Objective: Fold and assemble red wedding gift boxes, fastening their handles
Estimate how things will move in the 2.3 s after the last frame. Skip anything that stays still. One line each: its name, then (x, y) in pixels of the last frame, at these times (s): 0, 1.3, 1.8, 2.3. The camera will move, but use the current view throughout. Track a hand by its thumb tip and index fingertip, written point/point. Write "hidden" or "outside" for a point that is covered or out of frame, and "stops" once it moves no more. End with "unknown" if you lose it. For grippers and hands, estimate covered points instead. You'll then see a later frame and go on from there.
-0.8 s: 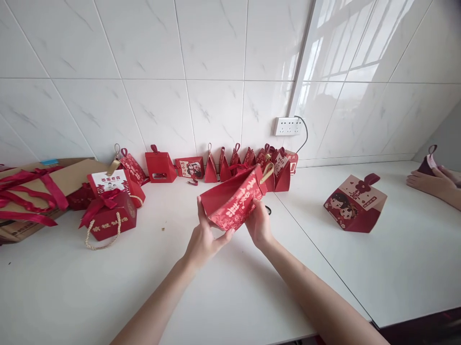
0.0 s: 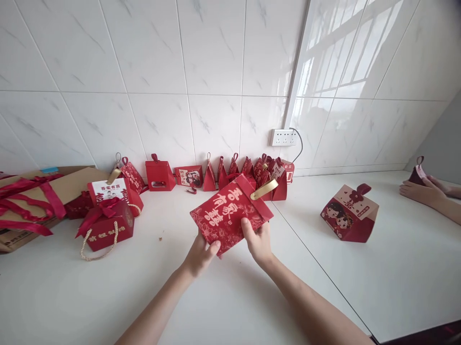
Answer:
red gift box with gold handle: (230, 215) (228, 234) (228, 239) (229, 238)
right hand: (241, 217)/(240, 222) (245, 217)/(247, 230) (244, 220)/(248, 233) (247, 219)/(251, 231)

